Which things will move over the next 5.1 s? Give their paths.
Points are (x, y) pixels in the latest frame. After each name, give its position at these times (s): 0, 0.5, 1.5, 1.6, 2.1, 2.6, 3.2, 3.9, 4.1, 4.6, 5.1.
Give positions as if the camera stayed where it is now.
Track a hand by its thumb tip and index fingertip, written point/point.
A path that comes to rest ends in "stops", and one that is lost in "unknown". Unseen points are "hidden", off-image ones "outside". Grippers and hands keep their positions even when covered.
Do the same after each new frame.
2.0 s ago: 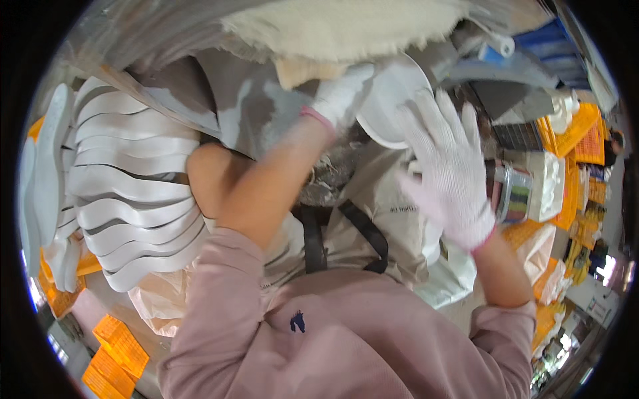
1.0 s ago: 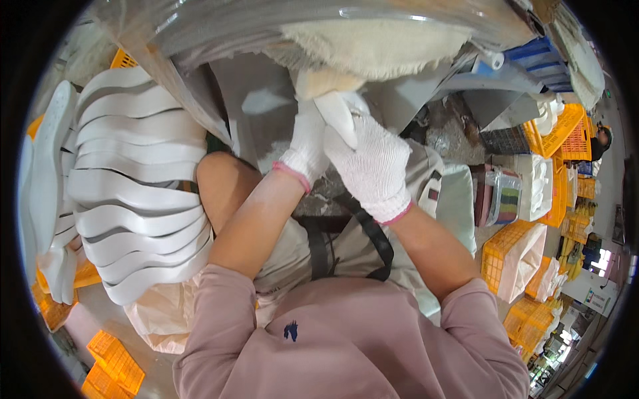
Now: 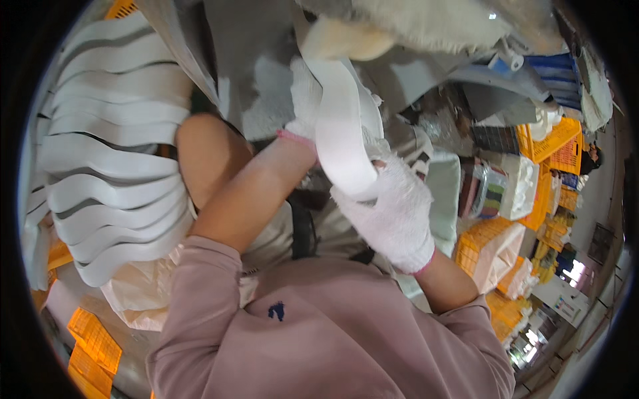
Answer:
white shoe sole: (339, 115) (334, 81) (379, 159) (377, 151) hidden hidden hidden hidden hidden hidden hidden
white shoe sole: hidden hidden hidden hidden hidden hidden (397, 159) (413, 90) (391, 76) (333, 101) (415, 73)
left hand: (326, 71)/(346, 66) (327, 59)/(340, 54) (310, 82)/(348, 80) (314, 68)/(349, 64) (90, 111)/(74, 95) unknown
right hand: (340, 205)/(360, 168) (318, 97)/(342, 87) (404, 220)/(399, 190) (400, 204)/(397, 175) (430, 232)/(438, 218) (416, 197)/(416, 177) (419, 226)/(419, 208) (430, 131)/(448, 110) (417, 110)/(424, 96) (397, 52)/(397, 51) (432, 98)/(458, 79)

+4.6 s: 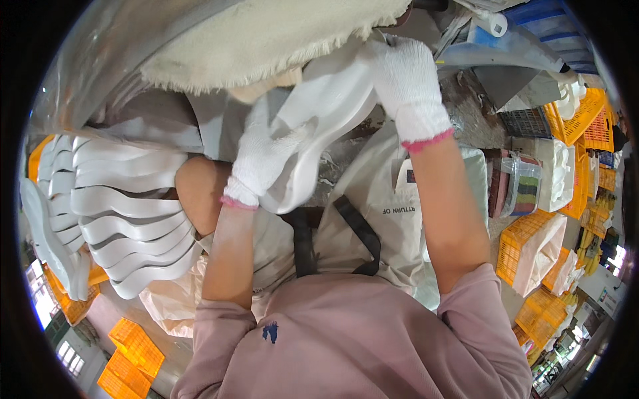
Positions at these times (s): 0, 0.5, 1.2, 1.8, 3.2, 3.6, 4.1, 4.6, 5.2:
white shoe sole: (319, 120) (402, 71) (405, 114) (381, 67) (324, 156) (321, 144) (299, 106) (295, 111) (318, 132)
left hand: (303, 127)/(274, 101) (371, 67)/(359, 61) (372, 76)/(376, 76) (355, 75)/(344, 59) (291, 74)/(319, 69) (271, 92)/(329, 89) (285, 75)/(303, 65) (284, 85)/(301, 74) (319, 76)/(331, 71)
right hand: (364, 55)/(366, 54) (399, 100)/(435, 68) (395, 160)/(419, 112) (379, 80)/(390, 63) (294, 187)/(292, 127) (316, 223)/(338, 199) (285, 149)/(312, 109) (264, 140)/(288, 113) (300, 205)/(309, 172)

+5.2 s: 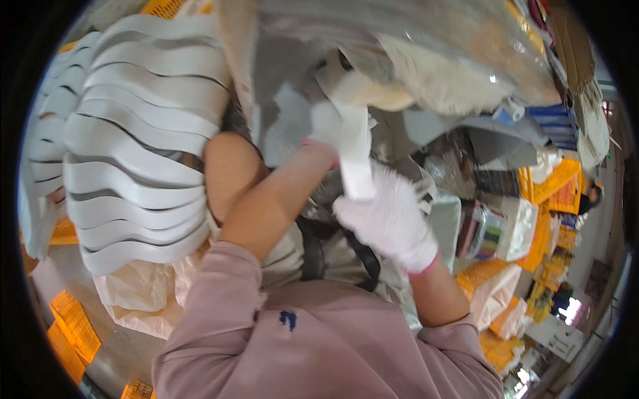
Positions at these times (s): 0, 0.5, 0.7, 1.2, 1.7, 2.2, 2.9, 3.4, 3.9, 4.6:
white shoe sole: (355, 150) (383, 174) (408, 188) hidden hidden hidden hidden hidden hidden hidden
white shoe sole: hidden hidden hidden hidden (435, 191) (443, 137) (405, 170) (438, 117) (397, 164) (359, 123)
left hand: (358, 101)/(366, 100) (349, 102)/(349, 101) (327, 176)/(322, 176) unknown
right hand: (340, 208)/(349, 182) (406, 246)/(398, 227) (407, 231)/(407, 215) (416, 233)/(423, 217) (471, 241)/(477, 221) (441, 169)/(464, 138) (412, 116)/(418, 111) (429, 128)/(456, 115) (408, 99)/(418, 95) (361, 145)/(360, 121)

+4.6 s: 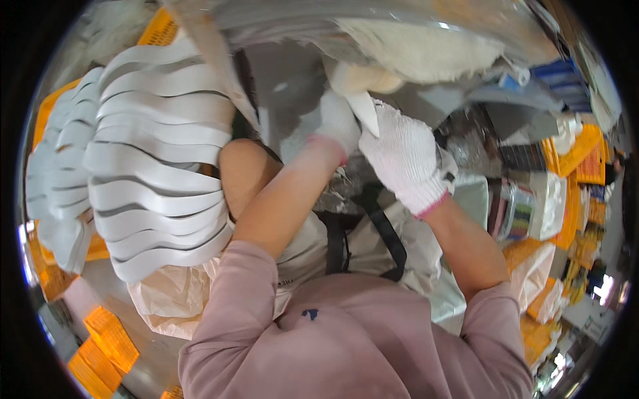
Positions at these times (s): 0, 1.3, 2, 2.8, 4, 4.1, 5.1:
white shoe sole: (363, 112) (374, 141) (357, 115) (373, 121) hidden hidden hidden
white shoe sole: hidden hidden hidden hidden (137, 22) (135, 19) (428, 174)
left hand: (346, 79)/(360, 77) (352, 61)/(369, 64) (339, 85)/(366, 94) (359, 91)/(364, 86) (129, 30)/(119, 33) (103, 33)/(97, 37) (403, 150)/(405, 145)
right hand: (370, 133)/(366, 109) (332, 157)/(343, 135) (348, 141)/(372, 121) (372, 161)/(374, 144) (443, 239)/(446, 224) (442, 238)/(443, 223) (451, 233)/(455, 205)

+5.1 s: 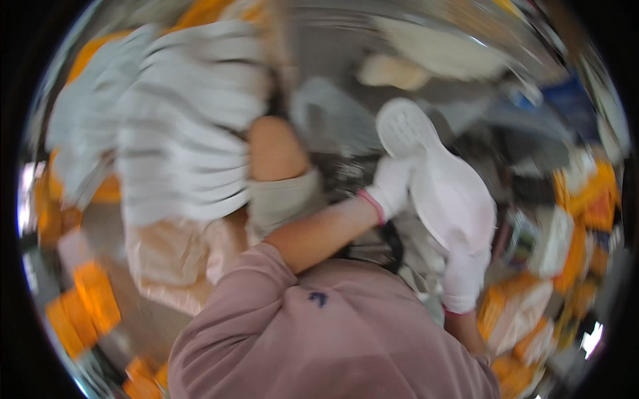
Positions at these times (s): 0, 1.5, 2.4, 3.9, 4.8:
white shoe sole: (437, 175) (459, 147) (393, 117) (385, 116) (397, 165)
left hand: (418, 150)/(421, 147) (445, 116)/(446, 122) (383, 107)/(370, 97) (383, 93)/(391, 95) (379, 93)/(397, 100)
right hand: (452, 230)/(459, 207) (465, 163)/(491, 145) (439, 88)/(445, 90) (387, 136)/(388, 128) (372, 160)/(381, 155)

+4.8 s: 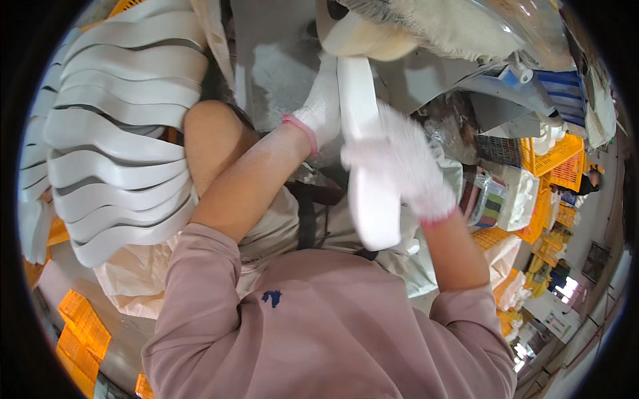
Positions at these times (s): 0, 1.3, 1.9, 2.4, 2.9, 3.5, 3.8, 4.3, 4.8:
white shoe sole: (365, 145) (350, 83) (353, 92) (371, 146) (430, 168) hidden hidden hidden hidden
white shoe sole: (135, 12) (135, 12) (135, 12) (135, 12) (135, 12) (167, 19) hidden (98, 184) (453, 137)
left hand: (338, 61)/(360, 68) (332, 57)/(348, 54) (359, 60)/(361, 56) (339, 52)/(333, 55) (352, 137)/(349, 140) (171, 35)/(165, 16) unknown
right hand: (339, 147)/(347, 137) (333, 98)/(347, 76) (358, 130)/(365, 113) (395, 181)/(379, 163) (422, 210)/(443, 183) (415, 217)/(424, 204) (415, 214)/(418, 200) (378, 224)/(390, 184) (450, 199)/(471, 180)

